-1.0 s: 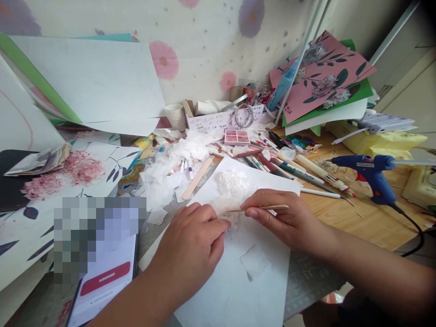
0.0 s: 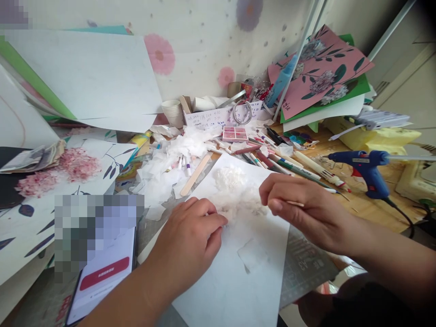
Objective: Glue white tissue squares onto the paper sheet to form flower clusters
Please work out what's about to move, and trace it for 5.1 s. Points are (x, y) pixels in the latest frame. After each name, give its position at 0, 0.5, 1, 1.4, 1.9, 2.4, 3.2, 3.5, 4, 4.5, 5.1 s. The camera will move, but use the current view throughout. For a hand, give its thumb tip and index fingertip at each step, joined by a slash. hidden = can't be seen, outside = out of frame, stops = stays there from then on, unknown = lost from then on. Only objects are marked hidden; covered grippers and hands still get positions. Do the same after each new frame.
pointed wooden craft stick: (286, 203) (255, 236) (265, 196) (248, 195) (250, 209) (249, 190) (259, 180) (250, 189) (229, 197) (237, 185) (283, 197)
white tissue square: (251, 255) (243, 248) (228, 208) (227, 215) (225, 215) (227, 215) hidden hidden hidden hidden hidden
left hand: (215, 227)/(228, 229) (213, 212)/(219, 217) (218, 205)/(218, 213) (219, 205)/(219, 212) (212, 213)/(219, 215) (213, 222)/(218, 215) (214, 229)/(228, 228) (213, 232)/(228, 230) (206, 221)/(216, 222) (208, 221)/(220, 214) (216, 204)/(218, 207)
right hand: (268, 204)/(274, 223) (260, 241)/(263, 245) (243, 173)/(241, 192) (237, 196)/(238, 210) (236, 209)/(235, 216) (236, 193)/(242, 211) (245, 179)/(248, 196) (235, 191)/(239, 208) (220, 206)/(222, 215) (226, 185)/(232, 201) (272, 199)/(263, 210)

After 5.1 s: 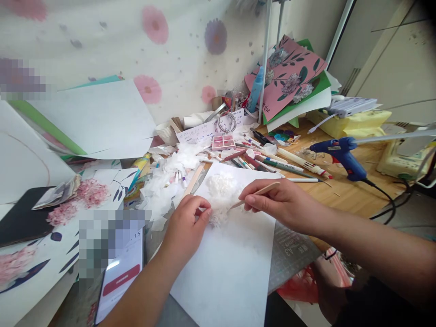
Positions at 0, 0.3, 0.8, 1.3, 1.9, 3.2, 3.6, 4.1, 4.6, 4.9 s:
pointed wooden craft stick: (255, 194) (237, 202) (234, 196) (280, 225) (265, 242) (394, 274) outside (430, 271) (298, 221) (254, 212)
white paper sheet with tissue flowers: (225, 250) (225, 250) (225, 250) (225, 250) (225, 250) (225, 250) (225, 250) (242, 243) (240, 251) (237, 249)
left hand: (208, 209)/(210, 212) (210, 217)/(214, 217) (205, 217)/(212, 213) (213, 230)/(222, 214) (205, 251)/(220, 230) (238, 245)/(228, 204) (290, 237)/(261, 194) (238, 232)/(220, 199) (230, 241)/(226, 211) (229, 245)/(226, 215)
right hand: (245, 198)/(242, 208) (233, 205)/(230, 210) (228, 194)/(232, 206) (266, 227)/(253, 228) (262, 250)/(246, 249) (372, 275)/(343, 265) (403, 268)/(384, 258) (391, 269)/(373, 254) (287, 230)/(279, 229) (244, 216)/(243, 220)

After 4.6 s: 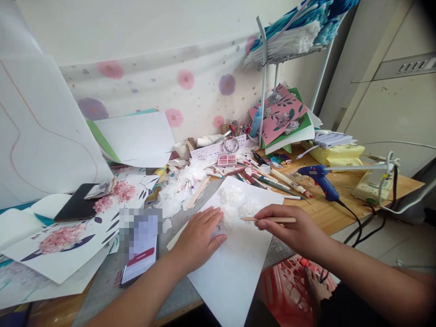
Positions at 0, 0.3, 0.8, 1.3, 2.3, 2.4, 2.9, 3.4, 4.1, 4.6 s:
pointed wooden craft stick: (268, 219) (243, 214) (242, 211) (240, 209) (249, 205) (245, 212) (248, 214) (245, 207) (232, 202) (250, 202)
left hand: (224, 236)/(224, 214) (223, 239)/(224, 217) (222, 242)/(226, 218) (221, 241)/(226, 219) (219, 231)/(219, 211) (218, 231)/(219, 216) (213, 228)/(217, 218) (217, 233)/(220, 214) stops
right hand: (260, 223)/(257, 225) (235, 215)/(235, 219) (233, 213)/(234, 218) (227, 212)/(229, 218) (243, 207)/(240, 210) (241, 213)/(236, 214) (244, 216)/(237, 216) (239, 206)/(236, 212) (227, 201)/(231, 211) (245, 200)/(248, 214)

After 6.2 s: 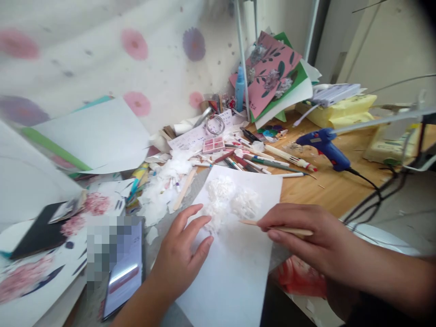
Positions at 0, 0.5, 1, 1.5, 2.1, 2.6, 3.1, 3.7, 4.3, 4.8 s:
pointed wooden craft stick: (277, 227) (284, 205) (280, 204) (274, 209) (264, 212) (251, 219) (236, 233) (255, 237) (250, 232) (243, 233)
left hand: (204, 235)/(207, 219) (152, 222)/(152, 214) (145, 213)/(145, 210) (160, 214)/(160, 210) (222, 219)/(225, 221) (204, 219)/(209, 214) (216, 235)/(224, 222) (216, 238)/(224, 230) (195, 220)/(195, 224) (168, 214)/(170, 213)
right hand: (270, 232)/(257, 233) (273, 214)/(263, 209) (269, 204)/(260, 205) (264, 208)/(258, 213) (262, 212)/(260, 216) (248, 219)/(245, 224) (253, 248)/(245, 253) (281, 247)/(266, 250) (258, 231)/(246, 237) (260, 246)/(247, 250)

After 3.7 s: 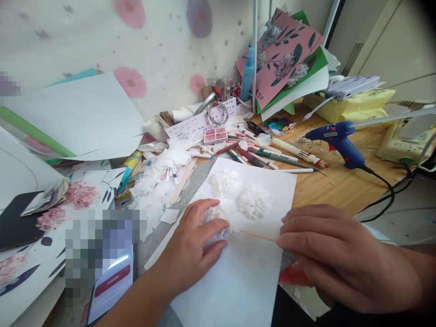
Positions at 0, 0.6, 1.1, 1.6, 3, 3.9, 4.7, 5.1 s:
pointed wooden craft stick: (269, 239) (260, 232) (254, 234) hidden (303, 218) (279, 213) (277, 207) (274, 211)
white tissue square: (170, 216) (170, 216) (170, 216) (170, 216) (245, 219) (240, 224) hidden hidden
left hand: (219, 237)/(228, 228) (196, 217)/(195, 221) (164, 209)/(166, 208) (165, 223)/(170, 220) (241, 214)/(240, 218) (225, 228)/(227, 217) (234, 241)/(243, 228) (232, 241)/(244, 226)
right hand: (300, 252)/(284, 255) (270, 232)/(255, 238) (276, 250)/(258, 253) unknown

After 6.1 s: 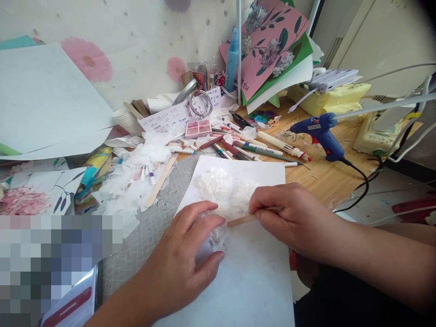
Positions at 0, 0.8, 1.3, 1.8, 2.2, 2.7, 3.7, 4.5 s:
pointed wooden craft stick: (252, 217) (262, 207) (256, 212) (243, 215) (252, 211) (256, 206) (265, 210) (256, 218)
left hand: (213, 250)/(226, 228) (213, 248)/(222, 227) (211, 243)/(222, 228) (211, 243)/(221, 227) (211, 246)/(224, 227) (210, 243)/(221, 226) (208, 237)/(222, 241) (211, 240)/(224, 233)
right hand: (264, 214)/(256, 225) (262, 207)/(263, 211) (256, 210)/(257, 218) (244, 211)/(245, 222) (249, 208)/(250, 208) (264, 198)/(263, 199) (270, 212)/(266, 210) (266, 220)/(258, 221)

